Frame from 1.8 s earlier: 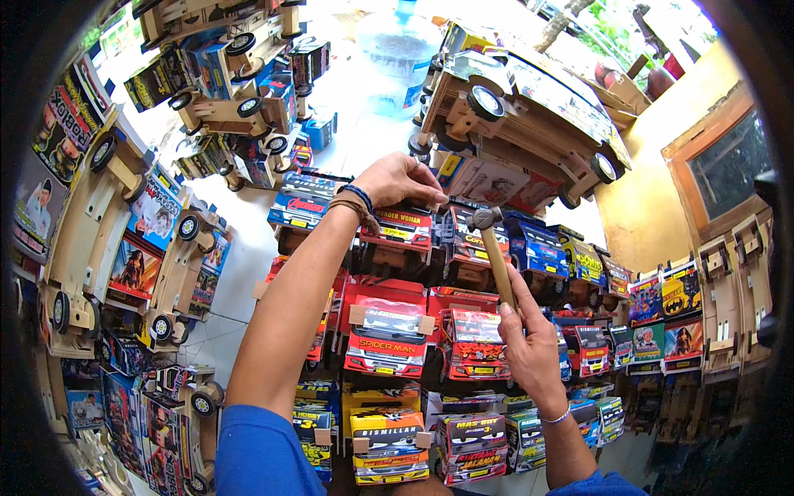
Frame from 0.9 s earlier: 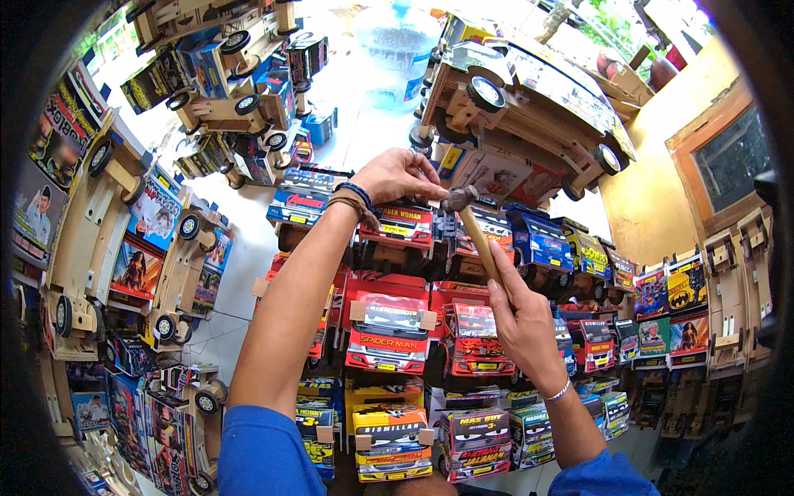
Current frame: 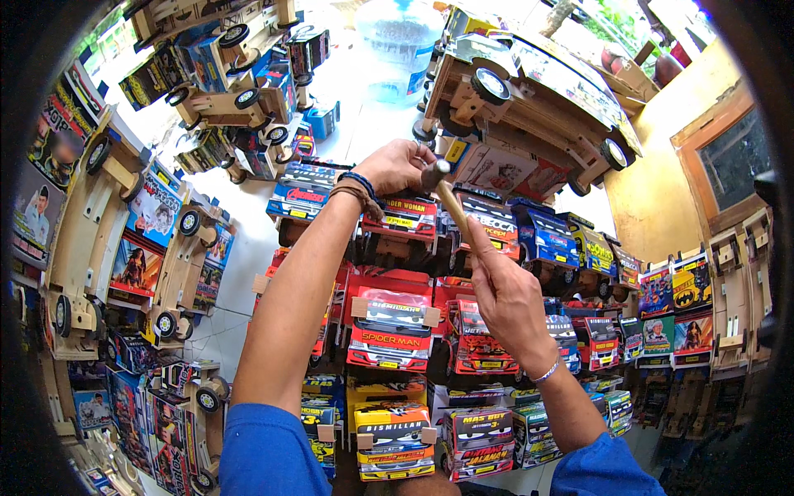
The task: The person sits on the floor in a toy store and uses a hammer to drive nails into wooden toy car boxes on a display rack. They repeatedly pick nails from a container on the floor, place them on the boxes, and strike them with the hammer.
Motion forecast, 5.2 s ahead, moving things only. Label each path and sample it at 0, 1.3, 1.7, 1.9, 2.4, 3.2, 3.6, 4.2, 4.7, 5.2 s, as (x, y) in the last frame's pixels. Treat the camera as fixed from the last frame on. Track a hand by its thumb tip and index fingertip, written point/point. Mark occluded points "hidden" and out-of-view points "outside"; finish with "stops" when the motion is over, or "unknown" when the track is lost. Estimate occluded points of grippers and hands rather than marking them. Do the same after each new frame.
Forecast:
wooden-handled hammer: (455, 211) (448, 221) (468, 197) (459, 196) (479, 195) (561, 315) outside outside outside outside
left hand: (442, 183)/(438, 174) (442, 181)/(434, 174) (439, 137)/(437, 176) (434, 136)/(433, 174) (443, 190)/(439, 178) (443, 146)/(428, 149) (257, 435)/(247, 420) outside outside outside
right hand: (474, 267)/(478, 214) (476, 274)/(470, 223) (486, 260)/(492, 204) (483, 264)/(484, 209) (463, 243)/(485, 208) (521, 394)/(552, 341) outside outside outside outside

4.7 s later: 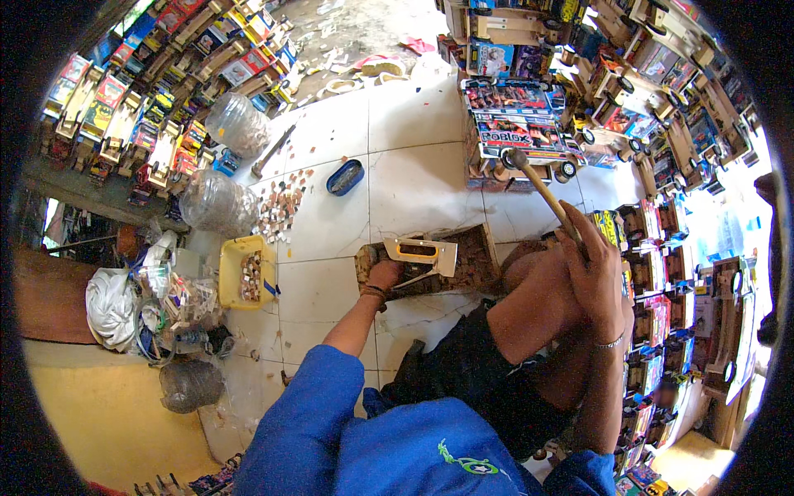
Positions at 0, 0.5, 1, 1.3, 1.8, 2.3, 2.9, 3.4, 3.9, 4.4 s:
wooden-handled hammer: (545, 192) (544, 192) (538, 193) (537, 195) (532, 197) (537, 206) (550, 208) (551, 206) (554, 206) (626, 193)
left hand: (395, 266)/(394, 260) (403, 271)/(403, 262) (387, 276)/(380, 276) (364, 266)/(364, 260) (403, 234)/(410, 222) (394, 258)/(387, 251) (464, 261)/(460, 260) (464, 263)/(458, 261) (477, 259)/(473, 254) (564, 206)/(567, 195)
right hand: (566, 236)/(566, 205) (564, 237)/(565, 206) (559, 234)/(561, 203) (560, 236)/(561, 207) (553, 238)/(555, 209) (561, 248)/(562, 218) (573, 257)/(574, 223) (575, 252)/(576, 220) (573, 248)/(578, 221) (604, 225)/(606, 214)

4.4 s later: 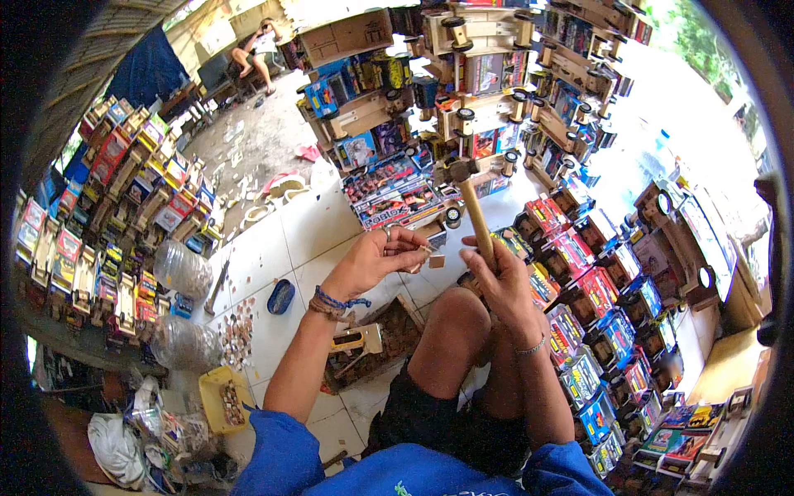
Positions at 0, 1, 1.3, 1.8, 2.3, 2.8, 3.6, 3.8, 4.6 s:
wooden-handled hammer: (475, 216) (435, 234) (437, 236) (430, 248) (433, 244) (413, 263) (400, 272) (403, 270) (411, 266)
small square wooden piece: (422, 248) (393, 296) (399, 265) (407, 267) (399, 285) (385, 300) (364, 341) (331, 373) (341, 372)
left hand: (421, 258)/(425, 246) (395, 286)/(401, 279) (399, 268)/(405, 256) (400, 269)/(404, 259) (391, 272)/(388, 273) (383, 288)/(387, 281) (361, 337)/(360, 334) (330, 369)/(324, 366) (334, 372)/(332, 366)
right hand: (463, 254)/(468, 242) (439, 278)/(437, 276) (442, 277)/(440, 275) (440, 283)/(439, 278) (440, 285)/(438, 280) (429, 295)/(428, 288) (420, 303)/(418, 296) (426, 300)/(424, 295) (430, 298)/(431, 294)

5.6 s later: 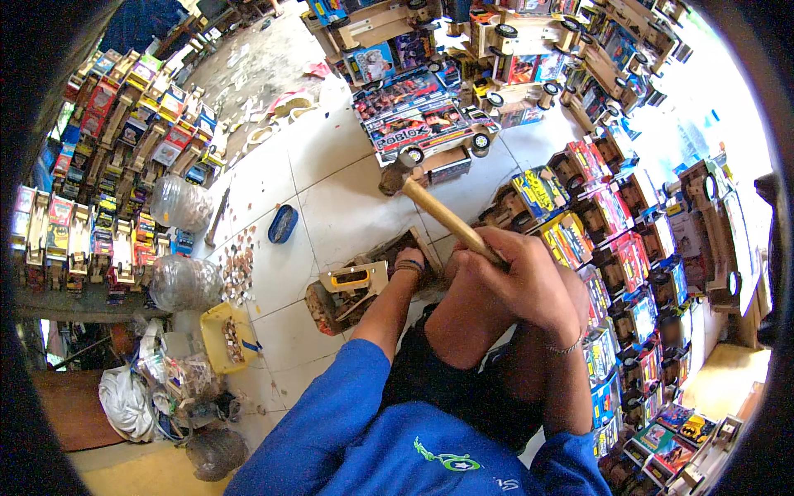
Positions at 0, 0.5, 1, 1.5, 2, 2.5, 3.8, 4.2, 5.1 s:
wooden-handled hammer: (443, 216) (444, 214) (458, 188) (613, 148) (650, 156) (653, 186) (634, 150) (636, 153) (630, 148)
small square wooden piece: hidden hidden (420, 229) (590, 150) (624, 123) (613, 129) stops
left hand: (417, 257)/(413, 255) (411, 255)/(407, 255) (421, 229)/(429, 224) (584, 143)/(587, 146) (623, 126)/(623, 129) (614, 127)/(610, 128) stops
right hand: (469, 261)/(468, 249) (470, 260)/(473, 248) (477, 234)/(476, 221) (594, 173)/(592, 176) (638, 166)/(637, 173) (644, 197)/(645, 205) (630, 172)/(640, 161) (633, 176)/(643, 165) (628, 174)/(638, 154)

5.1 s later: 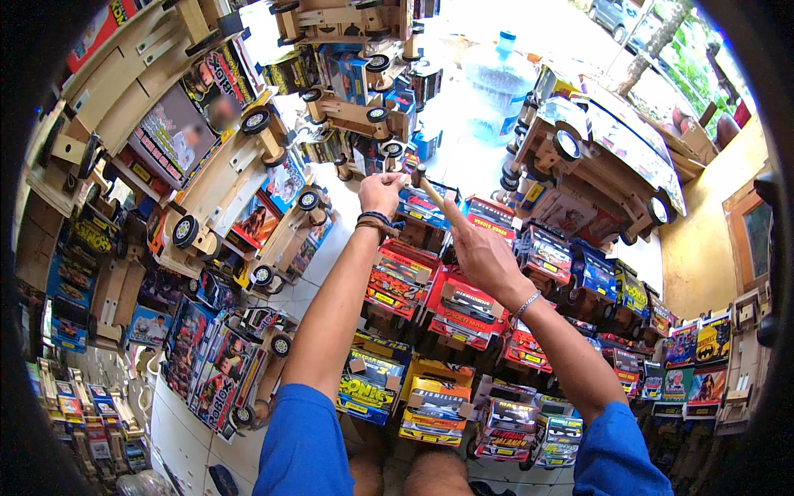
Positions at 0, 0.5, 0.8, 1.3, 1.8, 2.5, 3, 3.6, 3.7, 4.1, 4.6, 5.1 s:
wooden-handled hammer: (437, 200) (435, 192) (438, 193) (436, 202) (547, 252) (550, 291) (541, 284) (526, 251) (516, 241) (498, 230) (509, 220) (511, 219)
small square wooden piece: (406, 182) (406, 181) (407, 180) (406, 180) (445, 194) hidden hidden hidden hidden hidden hidden hidden
left hand: (404, 177)/(399, 178) (405, 176)/(401, 178) (406, 175)/(402, 178) (405, 175)/(400, 176) (434, 178)/(428, 164) (472, 202)/(464, 196) stops
right hand: (456, 235)/(451, 198) (454, 232)/(451, 194) (459, 231)/(455, 193) (458, 238)/(453, 198) (551, 299)/(564, 258) (553, 334)/(564, 298) (545, 327)/(556, 291) (536, 294)/(543, 255) (528, 280)/(532, 241) (521, 271)/(518, 229) (526, 269)/(522, 232) (527, 268)/(524, 231)

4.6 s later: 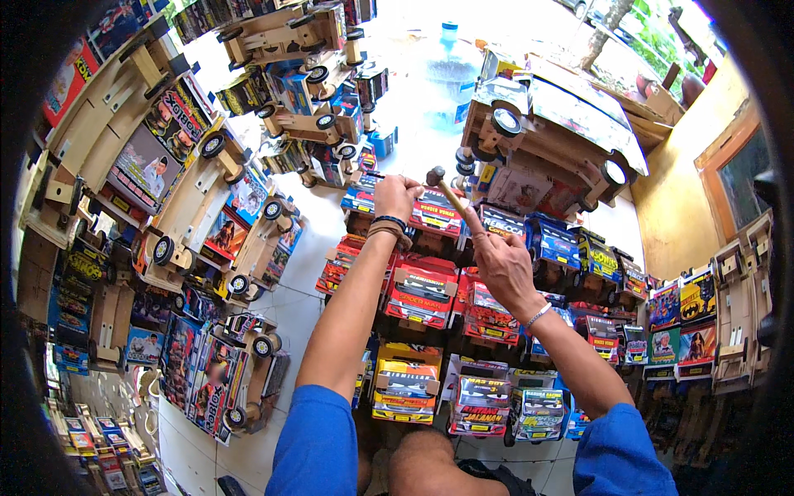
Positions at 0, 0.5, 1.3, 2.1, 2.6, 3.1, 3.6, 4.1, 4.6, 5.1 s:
wooden-handled hammer: (455, 202) (457, 202) (451, 214) (451, 185) (448, 190) (449, 193) (450, 191) (447, 180) (252, 474) outside
left hand: (420, 189)/(415, 187) (421, 189)/(417, 188) (422, 187)/(419, 186) (420, 188)/(416, 191) (417, 189)/(411, 189) (415, 191)/(409, 194) (415, 191)/(410, 193) (346, 294)/(344, 281) outside outside
right hand: (480, 247)/(469, 212) (482, 247)/(471, 211) (482, 245)/(467, 212) (439, 222)/(461, 210) (431, 222)/(460, 218) (432, 225)/(460, 218) (431, 223)/(459, 219) (439, 206)/(456, 204) (314, 491)/(296, 467) outside

